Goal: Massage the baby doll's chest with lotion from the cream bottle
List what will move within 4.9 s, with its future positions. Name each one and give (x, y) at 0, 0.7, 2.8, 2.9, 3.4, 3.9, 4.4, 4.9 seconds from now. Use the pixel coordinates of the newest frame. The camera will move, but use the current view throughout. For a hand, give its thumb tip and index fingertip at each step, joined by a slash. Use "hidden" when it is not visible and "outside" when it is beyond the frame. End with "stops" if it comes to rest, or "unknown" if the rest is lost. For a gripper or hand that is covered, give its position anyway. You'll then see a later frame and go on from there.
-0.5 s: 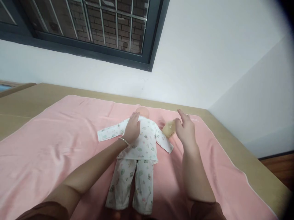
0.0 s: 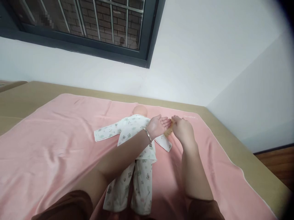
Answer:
white patterned doll pajama shirt: (135, 132) (135, 132) (135, 132) (135, 132) (135, 132) (135, 132) (136, 139) (136, 139)
left hand: (161, 115)/(168, 117) (161, 123)/(168, 129) (157, 131)/(165, 127) (151, 126)/(164, 124) (147, 124)/(154, 118) (149, 125)/(158, 124) (133, 112)/(139, 113) (134, 117)/(140, 118)
right hand: (178, 123)/(170, 119) (179, 124)/(172, 118) (146, 142)/(152, 119) (149, 139)/(152, 117) (132, 183)/(136, 147) (141, 156)/(144, 131) (138, 139)/(134, 129) (137, 139)/(135, 129)

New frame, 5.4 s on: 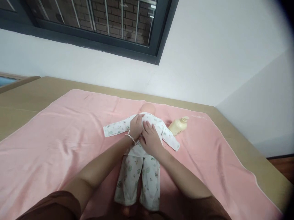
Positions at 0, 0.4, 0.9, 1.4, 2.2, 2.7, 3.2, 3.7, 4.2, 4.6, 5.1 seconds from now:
left hand: (140, 115)/(145, 116) (144, 120)/(145, 115) (147, 123)/(146, 116) (146, 126)/(148, 122) (145, 126)/(148, 122) (145, 125)/(143, 116) (145, 124)/(143, 116) (145, 125)/(144, 117) (147, 127)/(149, 127) (146, 126)/(143, 118) (146, 126)/(142, 116)
right hand: (142, 134)/(141, 125) (149, 125)/(151, 117) (150, 125)/(149, 118) (148, 128)/(146, 121) (147, 131)/(144, 122) (148, 125)/(151, 117) (148, 125)/(151, 117) (148, 125)/(150, 117) (150, 128)/(146, 123) (151, 127)/(150, 119) (151, 123)/(153, 116)

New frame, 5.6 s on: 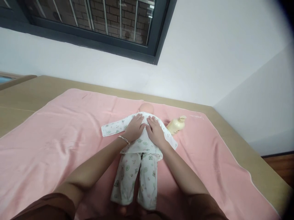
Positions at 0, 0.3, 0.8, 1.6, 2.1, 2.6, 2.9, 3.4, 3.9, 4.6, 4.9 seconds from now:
left hand: (144, 123)/(144, 117) (145, 124)/(143, 116) (145, 124)/(143, 116) (144, 125)/(147, 122) (143, 128)/(144, 120) (144, 125)/(141, 116) (144, 129)/(147, 128) (143, 124)/(141, 116) (144, 125)/(141, 116) (144, 126)/(145, 118) (144, 124)/(143, 117)
right hand: (147, 125)/(146, 118) (147, 125)/(149, 116) (147, 125)/(149, 116) (147, 127)/(145, 119) (146, 130)/(144, 121) (148, 123)/(151, 116) (146, 132)/(144, 123) (148, 124)/(151, 116) (148, 124)/(151, 116) (145, 130)/(143, 121) (145, 127)/(144, 118)

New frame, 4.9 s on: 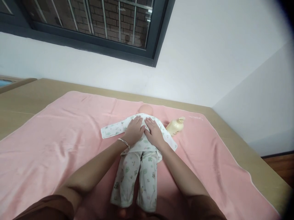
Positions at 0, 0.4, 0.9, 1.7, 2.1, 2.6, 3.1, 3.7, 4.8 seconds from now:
right hand: (145, 129)/(143, 120) (148, 129)/(147, 121) (150, 122)/(151, 117) (148, 125)/(150, 118) (147, 125)/(150, 118) (147, 126)/(150, 118) (147, 126)/(149, 119) (149, 127)/(146, 124) (147, 131)/(143, 124)

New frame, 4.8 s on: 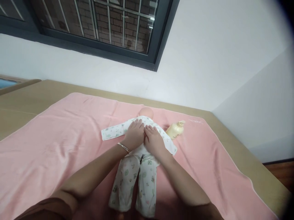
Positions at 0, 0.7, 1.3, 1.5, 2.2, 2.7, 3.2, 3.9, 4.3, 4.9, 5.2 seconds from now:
right hand: (147, 134)/(143, 126) (148, 129)/(149, 120) stops

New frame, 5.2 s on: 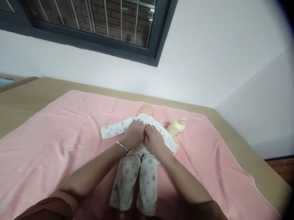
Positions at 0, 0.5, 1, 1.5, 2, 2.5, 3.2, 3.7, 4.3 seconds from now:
white patterned doll pajama shirt: (144, 135) (144, 135) (146, 135) (146, 134) (146, 133) (144, 138) (146, 148) (150, 152) (150, 152)
left hand: (143, 131)/(145, 129) (144, 128)/(142, 118) (146, 129)/(144, 119) (146, 128)/(143, 118) (147, 136)/(145, 128) (132, 154)/(132, 158) (140, 173)/(129, 176) (171, 113)/(177, 115) (164, 116)/(170, 118)
right hand: (146, 134)/(142, 127) (147, 128)/(149, 120) (149, 130)/(150, 121) (150, 129)/(151, 121) (152, 141)/(151, 134) (152, 158)/(150, 159) (153, 180)/(149, 178) (188, 120)/(183, 113) (179, 123)/(177, 117)

